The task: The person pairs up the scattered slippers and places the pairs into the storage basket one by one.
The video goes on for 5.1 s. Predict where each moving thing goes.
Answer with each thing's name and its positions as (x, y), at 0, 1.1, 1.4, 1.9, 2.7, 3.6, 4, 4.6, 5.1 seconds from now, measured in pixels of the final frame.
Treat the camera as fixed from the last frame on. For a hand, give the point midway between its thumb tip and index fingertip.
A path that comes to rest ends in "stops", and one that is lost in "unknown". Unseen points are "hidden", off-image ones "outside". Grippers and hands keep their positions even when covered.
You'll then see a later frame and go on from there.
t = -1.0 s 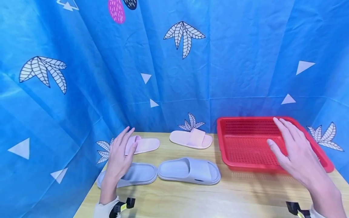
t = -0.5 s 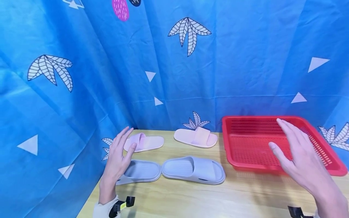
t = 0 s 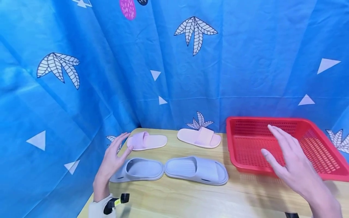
left hand: (128, 141) (128, 152) (128, 153) (127, 158) (126, 166) (129, 169) stops
right hand: (264, 141) (231, 150) (226, 152) (218, 156) (203, 161) (195, 167) stops

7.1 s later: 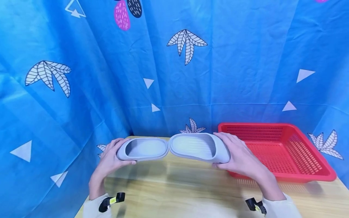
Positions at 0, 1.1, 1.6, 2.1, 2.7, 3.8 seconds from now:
gray slide slipper: (139, 150) (145, 138) (150, 136) (153, 135) (155, 134) (161, 135)
gray slide slipper: (205, 148) (237, 136) (247, 135) (250, 135) (250, 134) (244, 136)
left hand: (130, 151) (135, 140) (139, 139) (142, 138) (145, 137) (151, 138)
right hand: (211, 151) (244, 142) (257, 142) (263, 141) (265, 139) (262, 141)

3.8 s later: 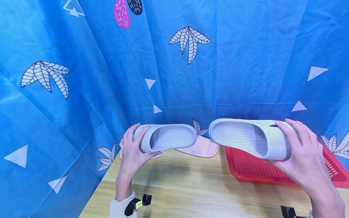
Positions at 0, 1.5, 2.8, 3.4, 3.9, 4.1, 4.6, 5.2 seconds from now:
gray slide slipper: (163, 137) (169, 137) (173, 138) (174, 139) (176, 139) stops
gray slide slipper: (253, 138) (246, 140) (238, 142) (234, 143) (231, 144) (230, 144) (224, 144) (221, 145)
left hand: (153, 140) (160, 141) (164, 141) (165, 141) (168, 142) stops
right hand: (272, 144) (263, 146) (254, 147) (252, 149) (249, 150) (248, 150) (242, 151) (238, 153)

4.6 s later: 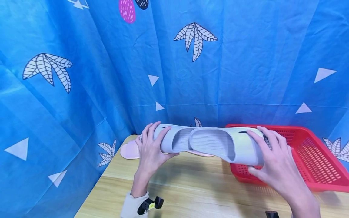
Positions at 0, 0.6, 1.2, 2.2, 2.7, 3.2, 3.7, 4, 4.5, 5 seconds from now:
gray slide slipper: (180, 139) (179, 139) (177, 140) (177, 142) (178, 144) (180, 145) (182, 146) (185, 147) (189, 149) (191, 149)
gray slide slipper: (227, 144) (224, 145) (219, 147) (212, 148) (213, 150) (216, 151) (215, 151) (213, 152) stops
left hand: (173, 141) (173, 141) (175, 142) (179, 144) (177, 146) (180, 146) (182, 147) (185, 149) (189, 150) (190, 151)
right hand: (246, 152) (242, 154) (234, 153) (230, 155) (231, 156) (235, 155) (232, 155) (229, 156) (225, 157) (223, 157)

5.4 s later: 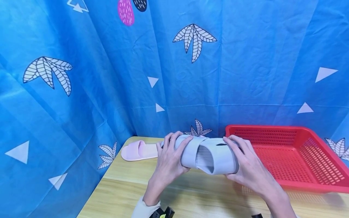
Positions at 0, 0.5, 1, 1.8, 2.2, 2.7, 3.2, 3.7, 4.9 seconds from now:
gray slide slipper: (191, 151) (193, 153) (189, 150) (185, 147) (184, 147) (184, 147) (186, 146) (189, 145) (217, 140)
gray slide slipper: (212, 155) (212, 156) (211, 154) (210, 150) (209, 148) (209, 148) (210, 145) (214, 142) (247, 135)
left hand: (190, 153) (192, 154) (189, 153) (185, 149) (184, 149) (184, 149) (184, 149) (188, 147) (215, 141)
right hand: (222, 158) (220, 158) (218, 157) (243, 159) (256, 163) (268, 172) (280, 180) (282, 184) (285, 185)

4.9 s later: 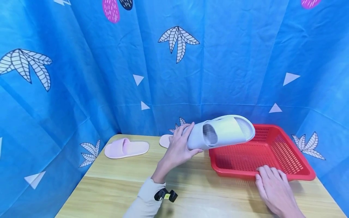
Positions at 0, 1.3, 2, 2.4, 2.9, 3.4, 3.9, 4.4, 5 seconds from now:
gray slide slipper: (198, 136) (240, 140) (242, 153) (244, 159) (244, 162) (241, 162) stops
gray slide slipper: (224, 131) (266, 139) (265, 157) (268, 161) (266, 164) (267, 165) (272, 163) stops
left hand: (196, 137) (234, 140) (236, 153) (238, 158) (237, 161) (233, 158) (217, 152) (200, 147) (181, 142)
right hand: (256, 175) (255, 177) (255, 178) (255, 178) (255, 180) (254, 179) (256, 170) (249, 162) (242, 152)

